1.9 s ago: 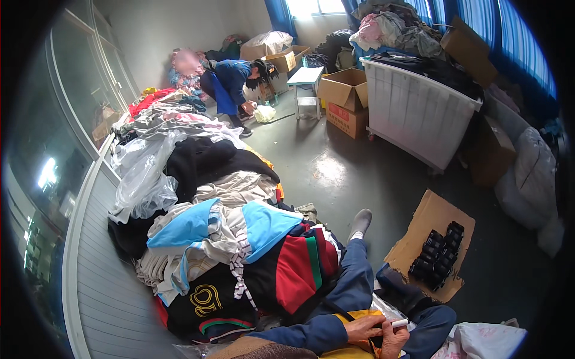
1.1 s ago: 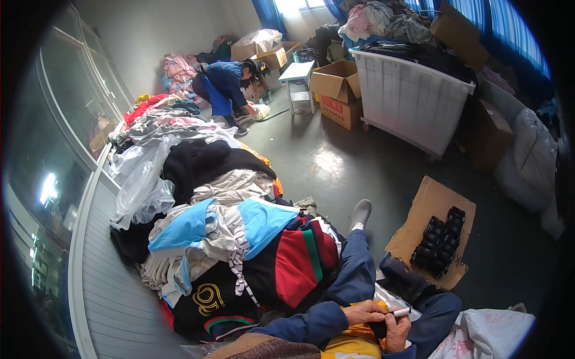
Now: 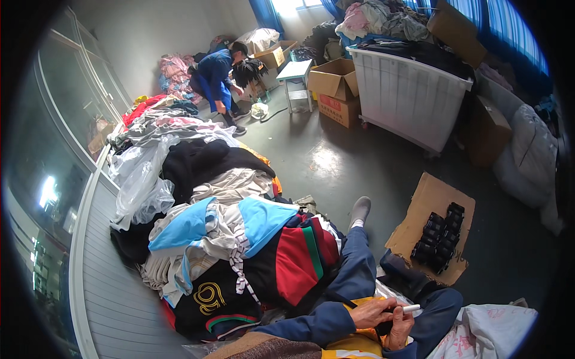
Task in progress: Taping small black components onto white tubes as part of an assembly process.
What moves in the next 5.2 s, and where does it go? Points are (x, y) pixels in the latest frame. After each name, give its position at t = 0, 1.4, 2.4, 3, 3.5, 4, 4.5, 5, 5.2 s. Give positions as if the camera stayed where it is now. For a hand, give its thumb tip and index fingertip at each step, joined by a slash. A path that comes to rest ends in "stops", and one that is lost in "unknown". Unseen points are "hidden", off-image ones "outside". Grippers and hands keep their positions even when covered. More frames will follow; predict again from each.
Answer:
white plastic tube: (403, 310) (400, 293) (400, 313) (368, 317) (365, 315) (366, 313) (378, 311) (399, 299) (400, 292)
black fabric strap roll: (389, 320) (388, 304) (384, 326) (383, 327) (381, 324) (380, 322) (382, 317) (389, 309) (391, 303)
left hand: (396, 315)/(397, 306) (388, 298)/(389, 295) (390, 318)/(401, 294) (380, 328)/(404, 302) (375, 323)/(400, 297) (373, 320)/(398, 295) (379, 317)/(399, 290) (390, 305)/(395, 291) (390, 300)/(391, 294)
right hand: (399, 308)/(396, 305) (395, 306)/(394, 307) (390, 314)/(391, 309) (390, 329)/(397, 326) (389, 332)/(399, 328) (405, 329)/(411, 325) (397, 324)/(416, 309) (393, 311)/(394, 309) (398, 307)/(398, 307)

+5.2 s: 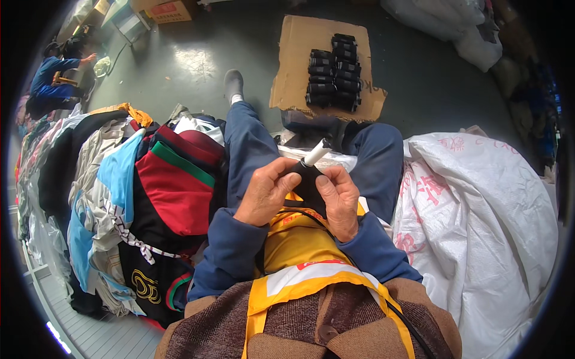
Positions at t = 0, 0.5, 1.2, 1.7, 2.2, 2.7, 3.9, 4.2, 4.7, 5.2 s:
white plastic tube: (309, 159) (348, 173) (352, 174) (350, 178) (342, 182) (344, 181) stops
black fabric strap roll: (305, 178) (333, 195) (338, 192) (336, 196) stops
left hand: (301, 176)/(299, 166) (334, 188)/(339, 167) (327, 199)/(326, 187) (324, 202)/(331, 182) (320, 203)/(318, 189) (324, 192)/(322, 190) (327, 194)/(323, 189) (319, 202)/(321, 193) (316, 202)/(323, 188) (316, 199)/(322, 186)
right hand: (319, 178)/(319, 178) (337, 175)/(331, 169) (341, 177)/(338, 173) (340, 175)/(339, 188) (339, 173)/(335, 187) (338, 179)/(341, 192) (339, 176)/(339, 187) (338, 177)/(338, 189) (337, 178)/(338, 189) (337, 178)/(340, 193)

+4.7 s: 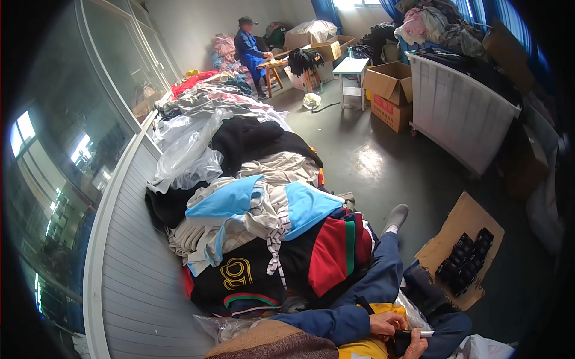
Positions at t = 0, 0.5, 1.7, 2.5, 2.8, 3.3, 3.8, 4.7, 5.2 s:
white plastic tube: (420, 333) (420, 332) (407, 317) (406, 312) (409, 310) (409, 308) (410, 309) (402, 309) (401, 312)
black fabric strap roll: (402, 339) (402, 338) (413, 332) (409, 328) stops
left hand: (391, 333)/(402, 328) (392, 332)/(402, 326) (408, 327)/(413, 321) (406, 321)/(408, 317) (407, 317)/(410, 314) (408, 318)/(410, 315) (410, 317)/(412, 314) (407, 319)/(410, 308) (407, 314)/(408, 309)
right hand: (417, 327)/(409, 335) (416, 327)/(408, 338) (429, 326)/(425, 324) (427, 325)/(424, 322) (427, 325)/(425, 321) (427, 325)/(425, 320) stops

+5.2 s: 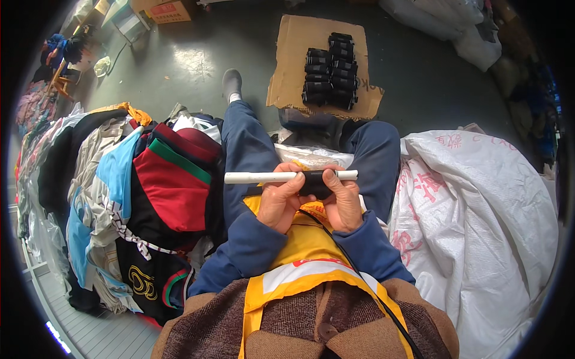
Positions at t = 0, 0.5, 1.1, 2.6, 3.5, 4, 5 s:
white plastic tube: (291, 177) (294, 177) (292, 178) (298, 177) (296, 178) (301, 175) (303, 177)
left hand: (299, 174)/(297, 167) (306, 185)/(301, 169) (301, 178)/(296, 169) (310, 184)/(311, 173) (309, 179)/(306, 169) (312, 182)/(312, 179) (311, 183)/(309, 165)

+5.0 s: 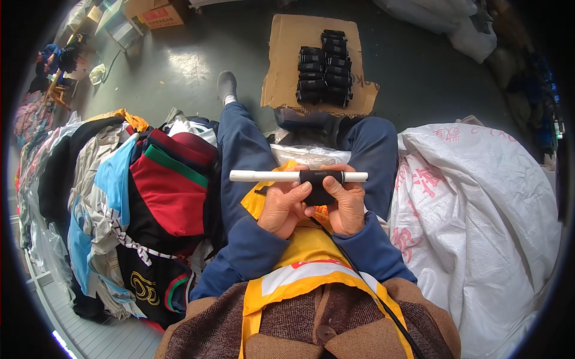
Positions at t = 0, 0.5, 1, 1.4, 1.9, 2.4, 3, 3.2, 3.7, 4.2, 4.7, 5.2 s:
white plastic tube: (298, 177) (297, 180) (307, 182) (308, 184) (308, 194) (306, 199) (306, 193) (309, 169) (304, 163) (314, 166) (304, 163) (311, 168)
black fabric strap roll: (319, 184) (320, 185) (323, 187) (324, 191) (317, 198) (316, 202) (321, 194) (330, 175) (322, 174) (327, 176) (321, 175) (318, 177)
left hand: (307, 183)/(304, 164) (299, 181)/(297, 175) (301, 194)/(301, 173) (297, 183)/(301, 171) (289, 188)/(294, 177) (291, 198)/(297, 190) (276, 184)/(280, 181) (289, 205)/(291, 203) (317, 178)/(319, 170) (322, 171)/(329, 168) (314, 170)/(320, 166) (313, 177)/(317, 171)
right hand: (326, 178)/(332, 167) (328, 178)/(328, 169) (326, 184)/(334, 171) (326, 187)/(334, 173) (320, 204)/(331, 187) (317, 212)/(328, 194) (326, 200)/(337, 183) (337, 177)/(344, 161) (330, 173)/(340, 160) (332, 177)/(340, 165) (328, 175)/(332, 165) (323, 183)/(333, 171)

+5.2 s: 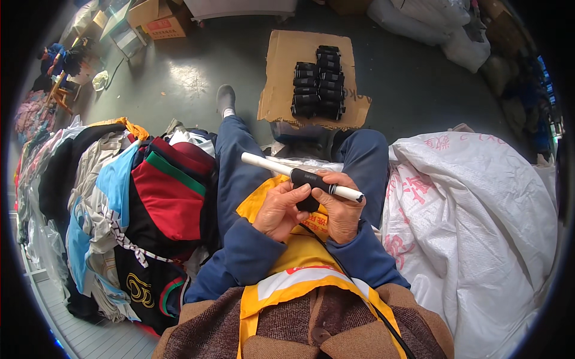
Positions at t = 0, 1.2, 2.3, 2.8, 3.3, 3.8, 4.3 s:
white plastic tube: (302, 177) (295, 179) (295, 184) (301, 188) (313, 193) (314, 197) (313, 198)
black fabric strap roll: (309, 185) (306, 187) (316, 189) (325, 191) (321, 198) (317, 202) (317, 203)
left hand: (304, 185)/(309, 180) (299, 175)/(307, 176) (308, 189)/(305, 178) (296, 192)/(284, 185) (302, 203)/(305, 189) (299, 205)/(303, 194) (294, 208)/(296, 199)
right hand: (314, 190)/(323, 179) (314, 192)/(324, 170) (323, 183)/(326, 173) (329, 184)/(333, 177) (316, 195)/(323, 183) stops

